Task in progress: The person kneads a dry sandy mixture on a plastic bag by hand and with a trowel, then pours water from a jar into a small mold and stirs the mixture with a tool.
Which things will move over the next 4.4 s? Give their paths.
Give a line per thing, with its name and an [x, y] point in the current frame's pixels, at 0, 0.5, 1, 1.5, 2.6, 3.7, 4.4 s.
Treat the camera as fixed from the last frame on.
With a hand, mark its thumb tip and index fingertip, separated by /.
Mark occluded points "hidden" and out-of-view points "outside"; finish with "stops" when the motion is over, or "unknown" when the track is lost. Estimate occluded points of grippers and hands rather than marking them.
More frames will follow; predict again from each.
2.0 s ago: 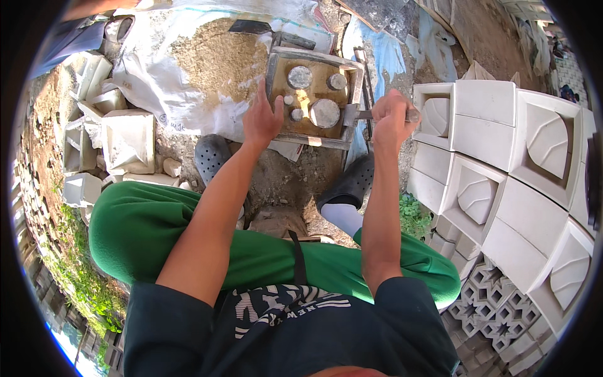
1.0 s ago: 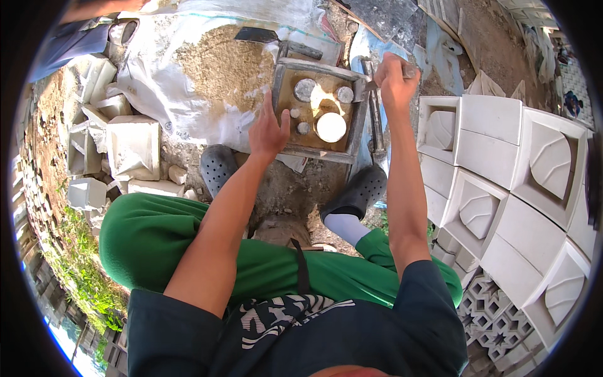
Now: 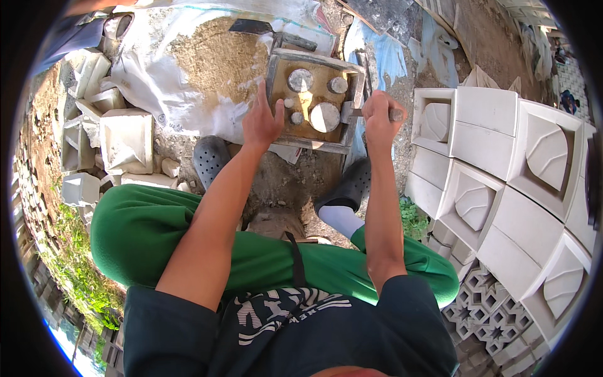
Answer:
metal hammer-like tamping tool: [363, 113] [371, 126] [371, 108] [366, 107] [369, 124] [364, 116] [371, 108]
right hand: [385, 97]/[383, 118] [389, 110]/[388, 131] [397, 91]/[394, 112] [390, 89]/[389, 111] [384, 102]/[384, 124] [389, 103]/[388, 122] [394, 85]/[390, 107]

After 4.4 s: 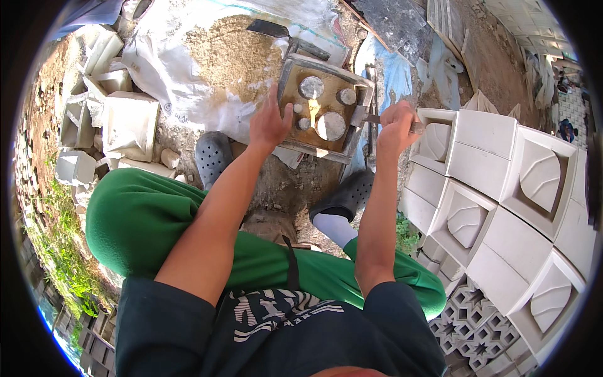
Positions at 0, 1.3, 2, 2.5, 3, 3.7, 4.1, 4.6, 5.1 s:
metal hammer-like tamping tool: [377, 119] [378, 105] [387, 92] [379, 102] [357, 97] [387, 126] [383, 117] [374, 117] [372, 129]
right hand: [401, 99]/[395, 120] [396, 79]/[394, 101] [400, 65]/[400, 84] [410, 86]/[400, 110] [371, 74]/[372, 99] [423, 118]/[414, 139] [412, 101]/[407, 124] [393, 95]/[391, 116] [392, 116]/[389, 135]

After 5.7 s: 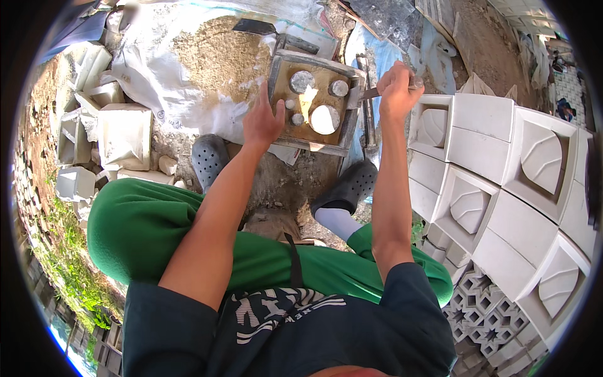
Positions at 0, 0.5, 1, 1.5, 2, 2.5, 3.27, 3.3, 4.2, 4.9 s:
metal hammer-like tamping tool: [375, 92] [376, 119] [371, 120] [376, 94] [371, 133] [367, 104] [373, 110] [368, 105] [365, 113] [367, 117]
right hand: [396, 70]/[397, 91] [398, 98]/[394, 120] [387, 96]/[384, 117] [388, 73]/[385, 93] [387, 113]/[383, 133] [383, 89]/[383, 107] [396, 93]/[393, 107] [393, 86]/[391, 101] [374, 96]/[370, 113] [381, 96]/[383, 116]

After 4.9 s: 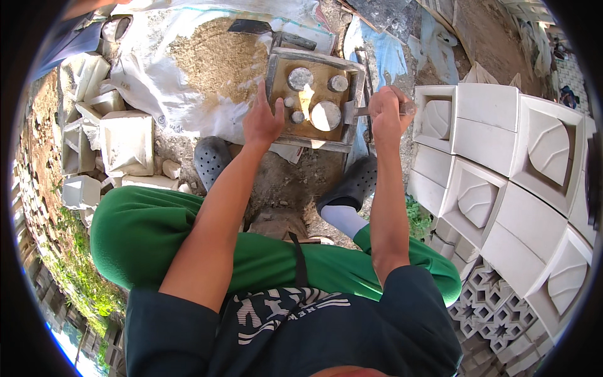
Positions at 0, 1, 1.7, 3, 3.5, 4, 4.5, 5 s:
metal hammer-like tamping tool: [367, 111] [372, 110] [374, 114] [370, 111] [378, 98] [366, 106] [369, 103] [372, 99]
right hand: [380, 88]/[384, 109] [381, 91]/[380, 110] [386, 98]/[386, 118] [382, 93]/[385, 115] [388, 70]/[389, 91] [388, 89]/[389, 110] [382, 86]/[385, 106] [396, 76]/[392, 94]

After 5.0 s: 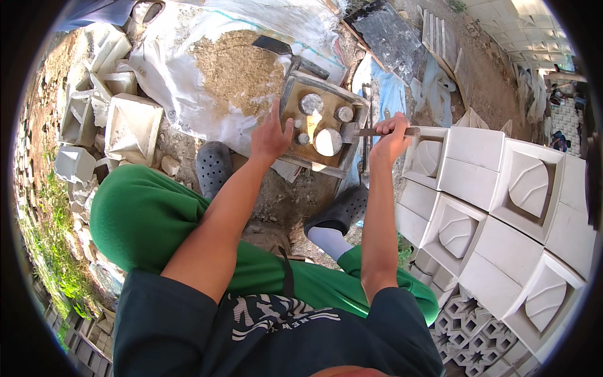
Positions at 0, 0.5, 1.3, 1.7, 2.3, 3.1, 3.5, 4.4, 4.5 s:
metal hammer-like tamping tool: [372, 132] [357, 123] [362, 125] [368, 128] [367, 132] [367, 148] [378, 148] [372, 151] [365, 142]
right hand: [396, 114]/[391, 130] [374, 110]/[376, 129] [386, 113]/[380, 131] [385, 106]/[382, 127] [388, 115]/[384, 133] [393, 137]/[384, 152] [395, 132]/[386, 151] [386, 133]/[380, 151] [381, 131]/[376, 149]

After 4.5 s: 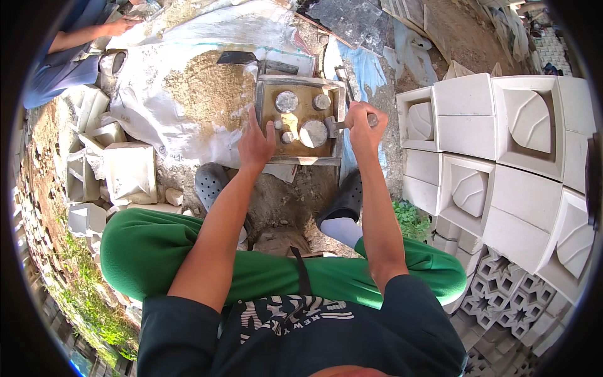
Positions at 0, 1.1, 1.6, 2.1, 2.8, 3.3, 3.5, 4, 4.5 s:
metal hammer-like tamping tool: [346, 124] [345, 115] [347, 117] [353, 121] [359, 115] [345, 115] [362, 115] [315, 89] [322, 85]
right hand: [358, 109]/[359, 128] [367, 95]/[369, 118] [361, 96]/[363, 117] [374, 89]/[373, 112] [381, 82]/[382, 105] [363, 90]/[364, 110] [386, 88]/[384, 109] [326, 64]/[333, 84] [338, 56]/[348, 79]

